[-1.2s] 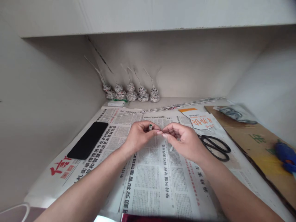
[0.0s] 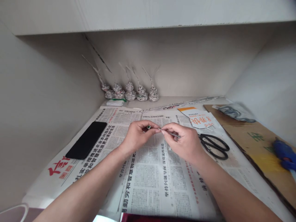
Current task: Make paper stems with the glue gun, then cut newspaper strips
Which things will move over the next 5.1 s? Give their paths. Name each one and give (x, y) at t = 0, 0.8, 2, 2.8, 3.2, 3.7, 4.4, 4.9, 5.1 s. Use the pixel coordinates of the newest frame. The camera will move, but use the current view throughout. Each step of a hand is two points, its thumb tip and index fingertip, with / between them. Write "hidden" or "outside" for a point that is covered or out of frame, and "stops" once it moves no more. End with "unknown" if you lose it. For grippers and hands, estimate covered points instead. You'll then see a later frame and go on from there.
left hand: (161, 130)/(160, 129) (155, 127)/(160, 124) (155, 131)/(158, 128) (155, 133)/(159, 130) (155, 133)/(157, 131) (155, 135)/(158, 133) (156, 135)/(159, 135) (155, 134)/(157, 135) (155, 134)/(157, 136)
right hand: (164, 132)/(162, 131) (169, 130)/(164, 132) (165, 134)/(165, 130) (162, 133)/(161, 139) (164, 132)/(163, 137) (164, 134)/(165, 142) (162, 134)/(163, 142) (163, 134)/(163, 139) (163, 135)/(162, 142)

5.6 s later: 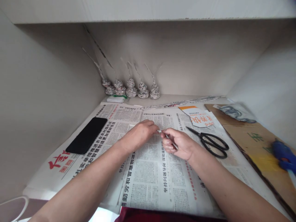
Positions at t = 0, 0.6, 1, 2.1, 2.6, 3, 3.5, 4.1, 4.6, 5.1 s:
white rolled paper strip: (160, 131) (159, 130) (160, 131) (160, 133) (161, 133) (161, 133) (162, 130) (164, 123) (166, 125) (173, 124)
left hand: (156, 133)/(158, 134) (157, 129)/(157, 130) (157, 131)/(160, 132) (158, 132)/(160, 133) (158, 132)/(160, 133) (159, 133)/(160, 133) (158, 130)/(158, 131) (152, 124)/(152, 124) (153, 126)/(153, 125) (160, 129)/(157, 131)
right hand: (162, 132)/(164, 137) (164, 130)/(164, 134) (164, 132)/(163, 134) (163, 134)/(162, 135) (163, 133)/(163, 133) (163, 133)/(165, 137) (168, 127)/(171, 135) (172, 135)/(180, 134) (176, 129)/(176, 128) (164, 124)/(165, 127)

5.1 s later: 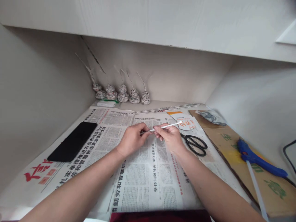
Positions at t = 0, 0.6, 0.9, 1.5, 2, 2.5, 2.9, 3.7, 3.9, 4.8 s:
white rolled paper strip: (162, 127) (164, 126) (164, 126) (153, 120) (153, 127) (154, 129) (153, 128) (154, 127) (154, 128) (151, 128)
left hand: (150, 132)/(147, 134) (152, 132)/(149, 138) (153, 133)/(149, 139) (144, 127)/(145, 131) (150, 130)/(150, 131) (152, 128)/(150, 128) (152, 131)/(151, 126) (152, 130)/(151, 127) (153, 131)/(151, 128) (153, 130)/(152, 129)
right hand: (154, 127)/(155, 130) (154, 128)/(154, 128) (157, 125)/(159, 130) (161, 125)/(160, 125) (157, 129)/(156, 132) (155, 131)/(155, 128) (156, 128)/(156, 128) (157, 127)/(157, 126) (155, 130)/(156, 128) (156, 129)/(155, 126)

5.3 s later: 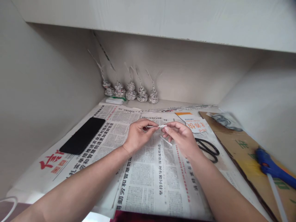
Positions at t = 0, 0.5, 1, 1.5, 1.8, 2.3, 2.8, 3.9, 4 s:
white rolled paper strip: (158, 126) (157, 128) (156, 132) (159, 132) (157, 134) (158, 131) (158, 132) (159, 134) (159, 135)
left hand: (158, 127)/(159, 127) (158, 128)/(157, 128) (163, 137)/(162, 131) (160, 132)/(161, 131) (163, 139)/(163, 130) (159, 133)/(159, 131) (160, 132)/(158, 132) (162, 136)/(159, 133) (160, 135)/(159, 133)
right hand: (164, 128)/(165, 127) (164, 130)/(163, 128) (163, 133)/(160, 133) (164, 133)/(161, 134) (162, 135)/(159, 135) (163, 132)/(162, 133) (164, 132)/(163, 133) (161, 132)/(164, 134) (161, 132)/(164, 134)

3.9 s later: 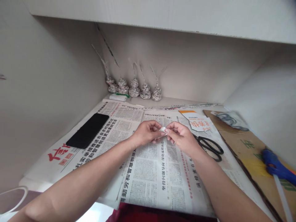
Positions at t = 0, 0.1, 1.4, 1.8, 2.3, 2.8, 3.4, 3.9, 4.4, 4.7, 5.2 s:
white rolled paper strip: (163, 131) (162, 132) (159, 131) (155, 144) (155, 142) (152, 142) hidden hidden (153, 144) (152, 142) (158, 135)
short paper tube piece: hidden hidden (167, 137) (169, 135) (163, 127) (168, 126) (167, 125) (168, 126) (169, 126) (162, 127) (173, 126)
left hand: (166, 133)/(163, 130) (164, 132)/(162, 130) (158, 119)/(152, 120) (166, 130)/(162, 128) (165, 126)/(162, 125) (165, 128)/(161, 127) (162, 128)/(164, 124) (163, 128)/(165, 127) (165, 127)/(165, 128) (163, 128)/(164, 126) (164, 126)/(160, 121)
right hand: (165, 129)/(167, 131) (165, 129)/(167, 131) (167, 137)/(168, 135) (166, 130)/(168, 133) (166, 129)/(166, 131) (168, 129)/(168, 124) (167, 128)/(167, 129) (167, 129)/(167, 130) (167, 128)/(169, 131) (166, 126)/(166, 130) (168, 125)/(171, 130)

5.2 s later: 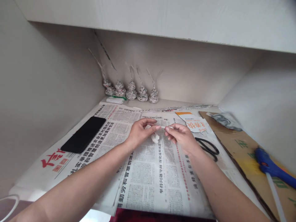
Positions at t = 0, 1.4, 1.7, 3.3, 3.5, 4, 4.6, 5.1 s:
white rolled paper strip: (155, 137) (159, 133) (157, 130) (155, 132) (155, 133) (156, 133) (158, 135) (159, 136)
grey and white cloth: (224, 121) (224, 121) (219, 116) hidden (220, 118) (223, 122) stops
left hand: (160, 128)/(157, 123) (163, 131)/(158, 131) (163, 128)/(156, 131) (161, 127)/(161, 132) (162, 127)/(162, 133) (161, 129)/(160, 134) (162, 134)/(161, 139) (163, 136)/(161, 140)
right hand: (165, 127)/(167, 132) (173, 116)/(171, 125) (208, 113)/(209, 113) unknown

